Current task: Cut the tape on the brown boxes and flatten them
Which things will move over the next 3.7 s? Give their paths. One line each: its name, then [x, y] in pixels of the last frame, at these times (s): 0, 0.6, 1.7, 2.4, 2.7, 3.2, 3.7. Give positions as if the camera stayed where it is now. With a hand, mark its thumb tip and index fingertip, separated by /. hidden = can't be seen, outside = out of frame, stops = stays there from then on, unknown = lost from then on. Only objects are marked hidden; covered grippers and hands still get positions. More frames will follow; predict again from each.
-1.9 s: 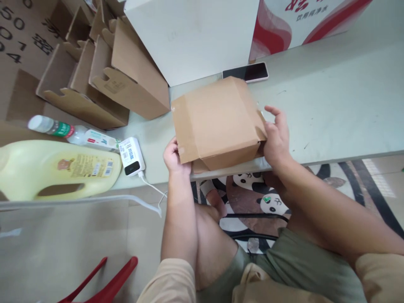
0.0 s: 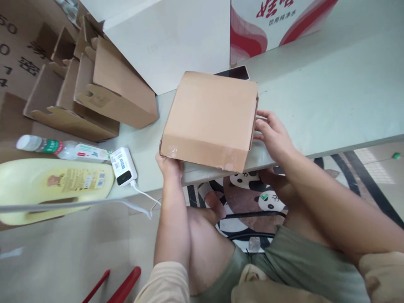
left hand: [172, 139]/[173, 140] [169, 140]/[171, 139] [178, 138]/[179, 136] stops
right hand: [252, 121]/[253, 114] [242, 134]/[237, 110] [250, 134]/[247, 112] stops

